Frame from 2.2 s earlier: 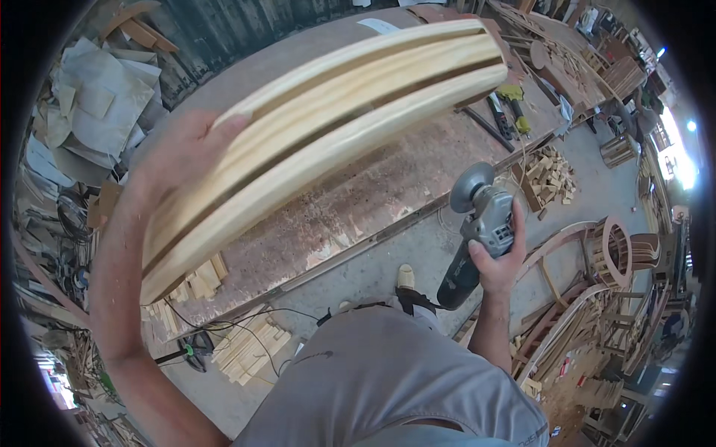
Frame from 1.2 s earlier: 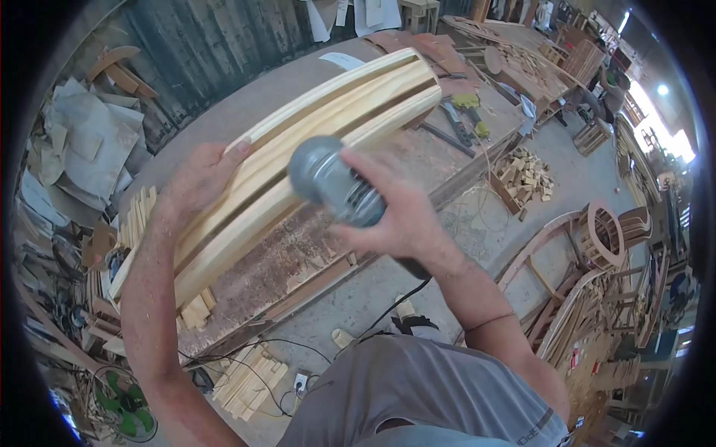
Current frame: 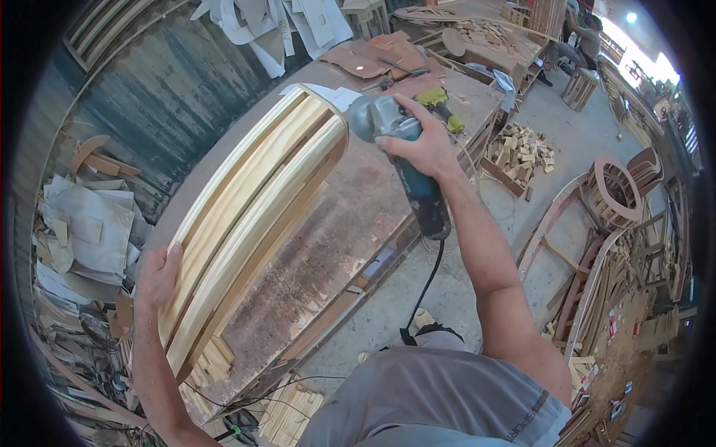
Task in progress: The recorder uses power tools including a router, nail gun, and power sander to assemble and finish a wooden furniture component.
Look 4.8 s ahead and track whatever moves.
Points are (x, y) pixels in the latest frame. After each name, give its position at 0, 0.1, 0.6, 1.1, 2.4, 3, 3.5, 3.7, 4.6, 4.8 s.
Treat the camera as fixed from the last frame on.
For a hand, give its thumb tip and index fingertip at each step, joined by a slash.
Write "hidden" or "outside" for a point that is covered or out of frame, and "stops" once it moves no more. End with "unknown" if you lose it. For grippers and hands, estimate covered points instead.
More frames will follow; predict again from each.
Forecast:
curved slatted wooden frame: (244, 218) (242, 216) (241, 212) (242, 209) (404, 379) (409, 330) (387, 317) (383, 319) (375, 330) (372, 328)
teal corded angle grinder sander: (405, 159) (400, 169) (386, 171) (400, 248) (501, 409) (500, 407) (469, 387) (452, 374) (408, 344) (409, 347)
left hand: (177, 243)/(176, 260) (173, 242)/(174, 260) (174, 241)/(171, 263) (174, 239)/(172, 255) (382, 350)/(370, 350) (401, 338)/(392, 340) (373, 316)/(367, 314) (373, 316)/(367, 314) (359, 323)/(356, 318) (345, 337)/(339, 338)
right hand: (386, 144)/(402, 100) (377, 164)/(394, 113) (360, 174)/(368, 119) (396, 228)/(403, 195) (533, 391)/(517, 383) (519, 390)/(502, 392) (481, 375)/(475, 370) (458, 362)/(464, 348) (402, 348)/(406, 327) (402, 349)/(406, 330)

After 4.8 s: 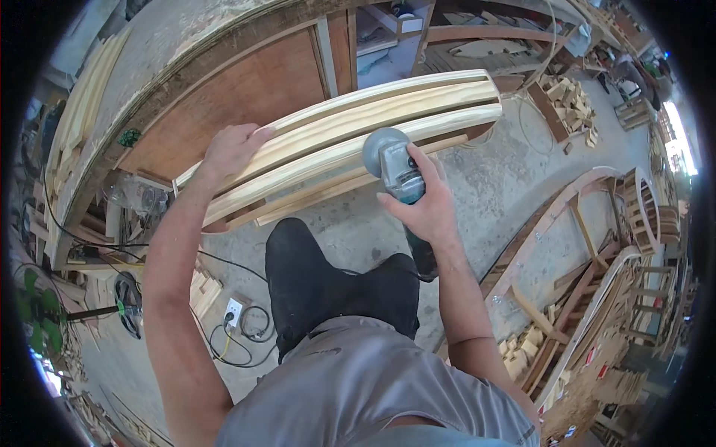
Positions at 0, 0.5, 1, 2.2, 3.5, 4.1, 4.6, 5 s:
curved slatted wooden frame: (336, 140) (336, 170) (349, 175) (384, 149) (382, 152) (379, 150) (380, 152) (356, 162)
teal corded angle grinder sander: (405, 196) (343, 246) (459, 221) (516, 184) (519, 184) (517, 186) (412, 217) (490, 220)
left hand: (275, 132)/(265, 141) (283, 162)/(268, 176) (285, 172)/(267, 181) (264, 162)/(248, 175) (265, 170)/(253, 183) (261, 164)/(245, 176) (269, 160)/(256, 173) (280, 161)/(263, 166)
right hand: (387, 197)/(413, 147) (329, 261)/(344, 208) (450, 207)/(480, 174) (506, 178)/(528, 148) (508, 182)/(529, 151) (508, 179)/(527, 151) (401, 234)/(412, 183) (493, 193)/(522, 177)

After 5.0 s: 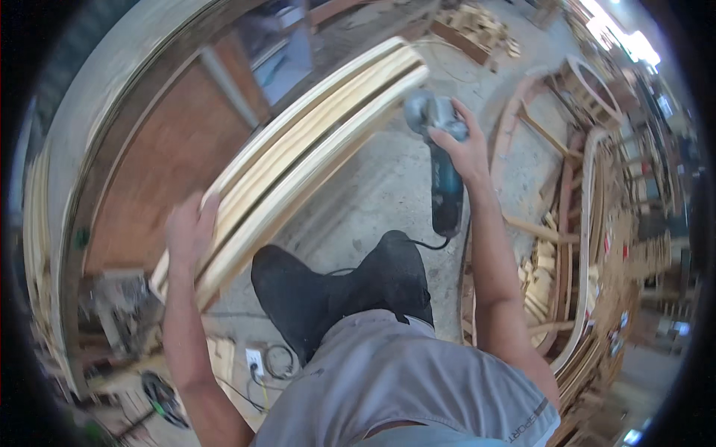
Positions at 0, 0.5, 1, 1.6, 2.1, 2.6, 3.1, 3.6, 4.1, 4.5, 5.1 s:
curved slatted wooden frame: (289, 162) (258, 197) (230, 208) (222, 216) (230, 215) (238, 208) (250, 190) (258, 185) (242, 200) (243, 209) (242, 214)
teal corded angle grinder sander: (443, 156) (294, 272) (227, 312) (216, 306) (201, 316) (230, 301) (259, 260) (362, 179) (231, 294) (209, 336) (247, 299)
left hand: (217, 194)/(206, 207) (181, 231)/(182, 236) (169, 232)/(178, 237) (165, 229)/(178, 228) (166, 231)/(181, 227) (163, 228)/(177, 228) (158, 226)/(173, 236) (156, 225)/(171, 233) (162, 228)/(175, 234) (171, 235)/(181, 242) (167, 238)/(181, 242)
right hand: (433, 129)/(455, 102) (289, 287)/(280, 233) (234, 326)/(202, 286) (217, 318)/(186, 276) (209, 329)/(175, 292) (230, 314)/(207, 268) (256, 276)/(236, 226) (332, 159)/(354, 109) (239, 313)/(208, 265) (218, 349)/(179, 314) (244, 309)/(212, 264)

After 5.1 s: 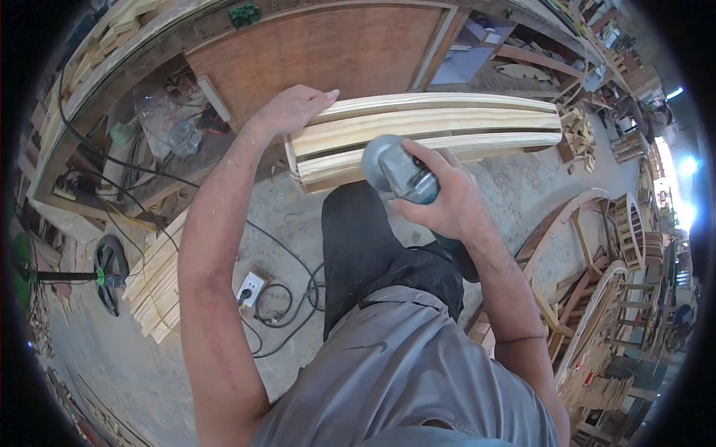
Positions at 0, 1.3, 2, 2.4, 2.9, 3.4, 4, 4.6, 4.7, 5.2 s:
curved slatted wooden frame: (425, 132) (420, 121) (416, 114) (414, 110) (415, 117) (418, 114) (419, 119) (411, 115) stops
teal corded angle grinder sander: (418, 192) (395, 193) (353, 177) (434, 156) (485, 176) (326, 185) (416, 169) (373, 185) (344, 182) (389, 166)
left hand: (337, 95)/(327, 113) (333, 77)/(321, 93) (330, 70)/(319, 88) (325, 69)/(315, 89) (331, 70)/(320, 88) (332, 74)/(317, 92) (331, 76)/(321, 94) (334, 73)/(320, 88) (334, 70)/(323, 84) (336, 71)/(326, 85)
right hand: (402, 200)/(410, 141) (382, 208)/(403, 154) (343, 198)/(349, 137) (419, 166)/(441, 120) (478, 157)/(507, 135) (321, 207)/(318, 143) (400, 179)/(420, 125) (358, 205)/(369, 140) (333, 204)/(337, 138) (367, 171)/(379, 112)

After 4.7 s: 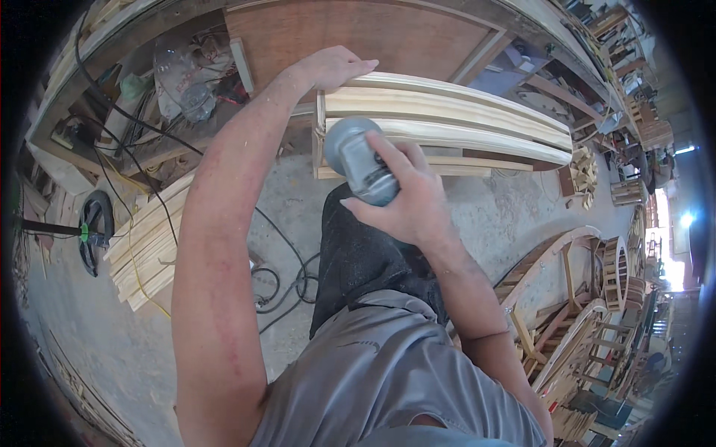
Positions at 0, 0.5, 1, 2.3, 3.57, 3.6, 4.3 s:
curved slatted wooden frame: (443, 125) (443, 122) (441, 122) (443, 124) (450, 126) (450, 126) (457, 123)
teal corded angle grinder sander: (376, 181) (424, 174) (360, 166) (441, 168) (466, 240) (468, 241) (494, 249)
left hand: (380, 63)/(360, 75) (381, 65)/(364, 76) (380, 63)/(364, 77) (373, 60)/(357, 72) (368, 61)/(352, 54) (362, 58)/(344, 49) (314, 99)/(299, 89)
right hand: (360, 202)/(377, 134) (401, 174)/(425, 118) (350, 186)/(357, 119) (422, 178)/(457, 137) (506, 228)/(483, 206) (507, 230)/(484, 208) (525, 242)/(522, 218)

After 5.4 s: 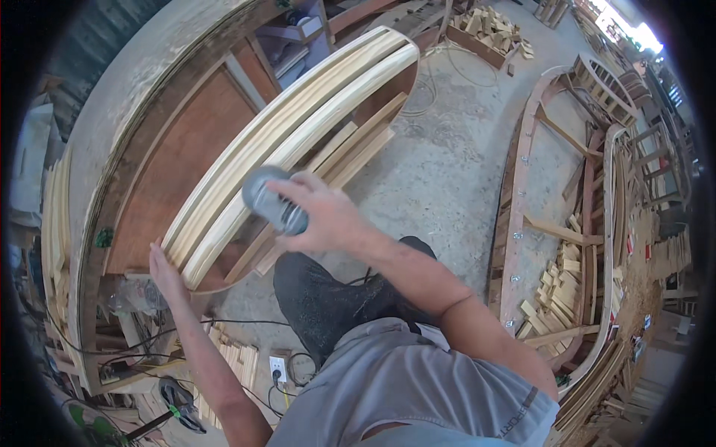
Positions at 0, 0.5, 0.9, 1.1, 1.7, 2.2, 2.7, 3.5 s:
curved slatted wooden frame: (289, 159) (290, 152) (309, 129) (311, 128) (308, 129) (323, 136) (338, 141) (337, 146)
teal corded angle grinder sander: (291, 215) (409, 116) (374, 140) (353, 133) (446, 92) (392, 147) (462, 112) (475, 111)
left hand: (152, 244)/(163, 236) (154, 246)/(163, 241) (213, 177)/(203, 166) (210, 181)/(201, 171) (209, 186)/(198, 173) (242, 185)/(225, 191) (259, 208)/(236, 205) (258, 210)/(232, 210)
right hand: (288, 239)/(278, 184) (395, 113)/(406, 73) (369, 161)/(369, 108) (350, 157)/(343, 106) (434, 74)/(446, 55) (390, 174)/(380, 120) (451, 116)/(457, 79) (463, 107)/(469, 76)

